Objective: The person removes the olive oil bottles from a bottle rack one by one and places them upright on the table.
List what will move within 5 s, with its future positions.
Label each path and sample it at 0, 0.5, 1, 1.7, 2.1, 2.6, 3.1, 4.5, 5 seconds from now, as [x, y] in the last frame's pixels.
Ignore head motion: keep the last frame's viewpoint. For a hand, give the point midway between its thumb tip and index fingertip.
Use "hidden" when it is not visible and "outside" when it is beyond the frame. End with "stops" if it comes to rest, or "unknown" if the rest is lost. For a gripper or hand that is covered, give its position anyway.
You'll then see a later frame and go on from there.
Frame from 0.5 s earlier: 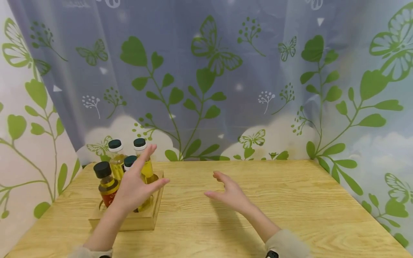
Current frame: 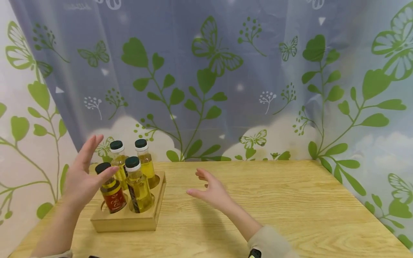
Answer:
wooden bottle rack: [129, 207] [129, 207] [129, 207] [129, 208] [129, 208] [131, 207] [138, 207] [173, 208] [188, 206]
red-label oil bottle with black cap: [112, 192] [112, 192] [112, 192] [112, 192] [112, 192] [115, 193] [122, 192] [161, 190] [176, 189]
green-capped olive oil bottle: [146, 165] [146, 165] [146, 165] [146, 165] [146, 165] [148, 165] [154, 164] [186, 153] [200, 153]
green-capped olive oil bottle with black label: [138, 188] [138, 188] [138, 188] [138, 188] [138, 188] [141, 188] [148, 187] [187, 186] [202, 186]
green-capped olive oil bottle: [120, 166] [120, 166] [120, 166] [120, 166] [120, 166] [122, 167] [129, 167] [166, 164] [181, 162]
left hand: [114, 149] [88, 168] [102, 192] [116, 201] [116, 201] [118, 202] [123, 201] [155, 201] [169, 199]
right hand: [193, 176] [177, 182] [166, 190] [156, 201] [156, 200] [159, 199] [165, 199] [199, 197] [212, 197]

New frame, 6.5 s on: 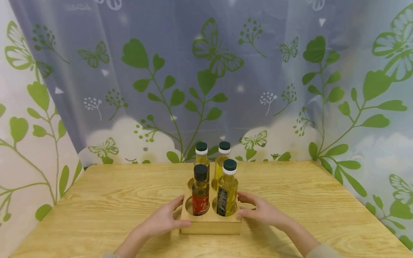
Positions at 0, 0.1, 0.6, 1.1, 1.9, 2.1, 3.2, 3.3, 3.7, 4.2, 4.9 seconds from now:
green-capped olive oil bottle: [221, 163] [221, 163] [221, 163] [220, 164] [223, 162] [226, 157] [283, 163] [286, 166] [288, 170] stops
right hand: [236, 196] [238, 190] [234, 168] [227, 165] [226, 161] [229, 156] [279, 155] [283, 157] [285, 161] [285, 163] [292, 168]

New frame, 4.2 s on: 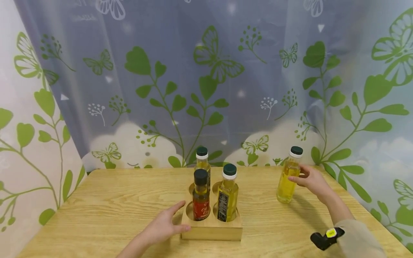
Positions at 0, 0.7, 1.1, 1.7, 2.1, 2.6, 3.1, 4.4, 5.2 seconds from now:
green-capped olive oil bottle with black label: [228, 195] [228, 195] [228, 195] [228, 195] [228, 195] [228, 195] [228, 195] [233, 184] [261, 175]
right hand: [287, 168] [294, 172] [294, 171] [267, 171] [250, 176] [234, 183] [228, 188] [232, 175] [259, 168]

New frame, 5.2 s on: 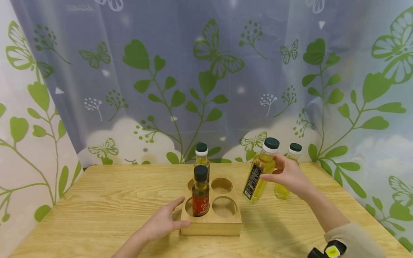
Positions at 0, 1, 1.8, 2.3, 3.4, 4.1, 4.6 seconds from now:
green-capped olive oil bottle with black label: [260, 172] [297, 186] [304, 190] stops
right hand: [259, 165] [292, 174] [304, 178] [303, 179] [317, 181] [285, 174] [261, 169]

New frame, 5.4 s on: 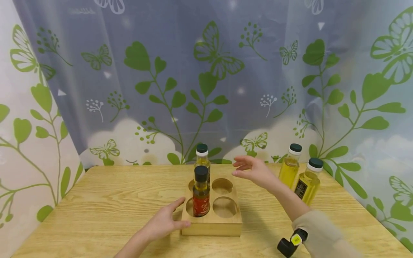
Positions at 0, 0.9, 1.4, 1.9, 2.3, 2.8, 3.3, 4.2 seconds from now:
green-capped olive oil bottle: [203, 163] [203, 163] [202, 163] [202, 162] [207, 158] [221, 156] [243, 153] [254, 166]
right hand: [232, 164] [208, 165] [205, 166] [205, 165] [211, 154] [224, 148] [244, 145] [254, 157]

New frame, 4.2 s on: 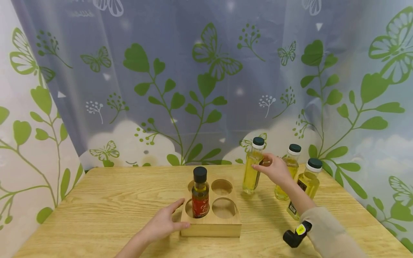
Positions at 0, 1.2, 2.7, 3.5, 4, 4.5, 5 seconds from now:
red-label oil bottle with black cap: [201, 195] [201, 195] [201, 195] [200, 195] [200, 195] [202, 191] [216, 176]
right hand: [254, 157] [252, 164] [231, 176] [204, 189] [200, 190] [202, 186] [217, 168]

